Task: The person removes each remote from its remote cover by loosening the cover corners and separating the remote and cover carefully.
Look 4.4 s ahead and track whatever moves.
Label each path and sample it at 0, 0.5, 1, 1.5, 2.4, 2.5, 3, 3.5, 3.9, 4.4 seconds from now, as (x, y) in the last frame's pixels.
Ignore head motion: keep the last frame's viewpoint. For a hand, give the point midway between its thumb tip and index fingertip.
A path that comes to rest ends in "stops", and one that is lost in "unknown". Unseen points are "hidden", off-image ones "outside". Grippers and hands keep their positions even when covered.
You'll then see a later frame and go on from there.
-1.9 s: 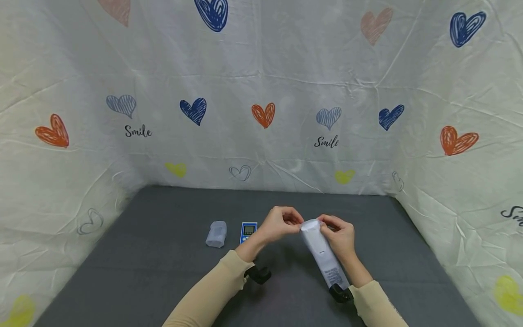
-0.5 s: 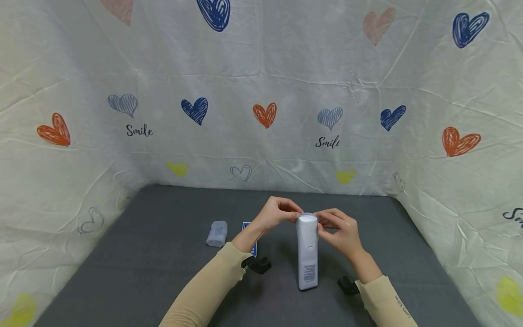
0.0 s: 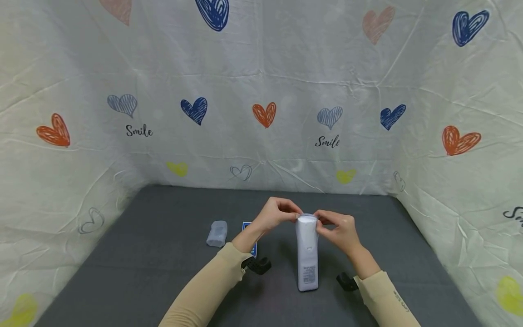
white remote control: (307, 253) (307, 246) (308, 239) (310, 241) stops
translucent remote cover: (307, 254) (307, 248) (308, 242) (309, 246) (308, 251) (308, 252) (308, 255) stops
left hand: (284, 213) (286, 208) (287, 205) (288, 214) (285, 226) (285, 228) (285, 234) (285, 238) (284, 241) (284, 243)
right hand: (300, 217) (300, 211) (303, 211) (305, 215) (302, 231) (302, 231) (303, 236) (302, 238) (301, 241) (301, 244)

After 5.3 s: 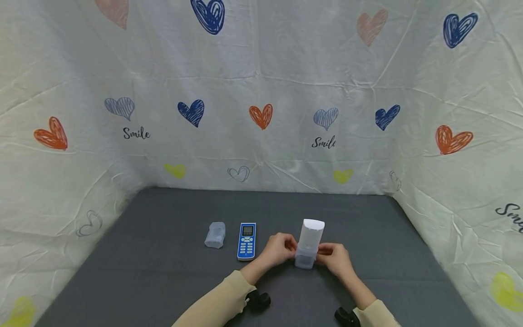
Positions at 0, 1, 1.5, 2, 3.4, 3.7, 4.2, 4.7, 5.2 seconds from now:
white remote control: (309, 244) (309, 243) (309, 243) (308, 241) (318, 228) stops
translucent remote cover: (305, 258) (306, 258) (305, 257) (305, 257) (305, 243) (303, 243) stops
left hand: (280, 249) (280, 249) (279, 249) (279, 249) (280, 233) (277, 233) stops
right hand: (298, 249) (300, 241) (303, 227) (298, 223) (316, 210) stops

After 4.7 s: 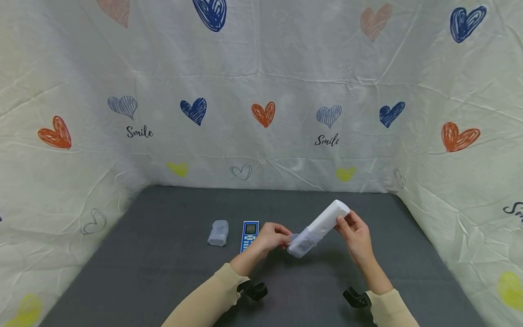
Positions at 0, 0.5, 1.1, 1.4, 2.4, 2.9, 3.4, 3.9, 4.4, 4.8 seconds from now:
white remote control: (319, 229) (320, 227) (324, 226) (324, 225) (327, 226) (328, 227) (329, 227) (327, 234) (322, 240) (319, 238)
translucent remote cover: (302, 243) (303, 242) (306, 242) (306, 241) (306, 241) (301, 236) (301, 229) (300, 225) (299, 216) (298, 211)
left hand: (276, 236) (277, 234) (278, 235) (277, 235) (278, 235) (277, 227) (276, 221) (274, 214) (272, 204) (272, 199)
right hand: (320, 211) (322, 209) (326, 208) (326, 208) (330, 210) (329, 218) (331, 223) (330, 229) (320, 243) (317, 245)

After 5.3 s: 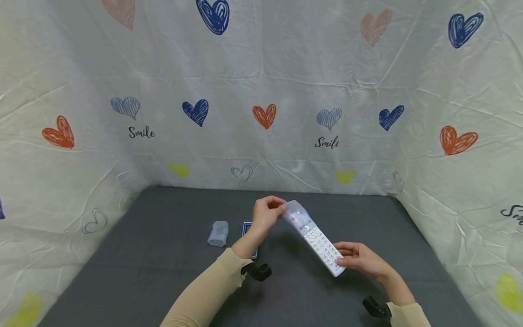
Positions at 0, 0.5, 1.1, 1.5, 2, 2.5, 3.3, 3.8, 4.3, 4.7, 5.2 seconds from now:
white remote control: (319, 243) (318, 244) (320, 246) (321, 248) (323, 249) (323, 249) (325, 251) stops

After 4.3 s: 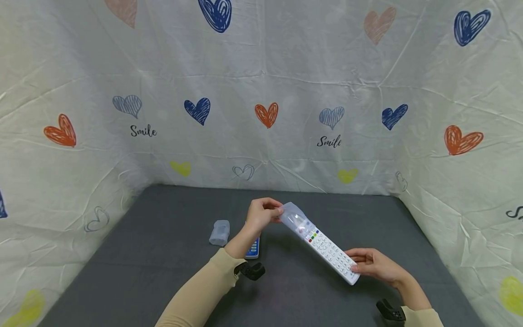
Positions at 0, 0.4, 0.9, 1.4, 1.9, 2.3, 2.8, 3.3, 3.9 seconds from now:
white remote control: (329, 252) (330, 252) (330, 252) (332, 255) (334, 255) (340, 252) (337, 246) (332, 247) hidden
translucent remote cover: (295, 218) (294, 217) (293, 217) (293, 218) (294, 218) (288, 220) (294, 238) (295, 240) hidden
left hand: (267, 206) (266, 205) (265, 205) (265, 205) (265, 204) (261, 206) (273, 218) (277, 222) unknown
right hand: (328, 257) (328, 257) (328, 257) (331, 258) (335, 260) (340, 258) (329, 255) (322, 256) unknown

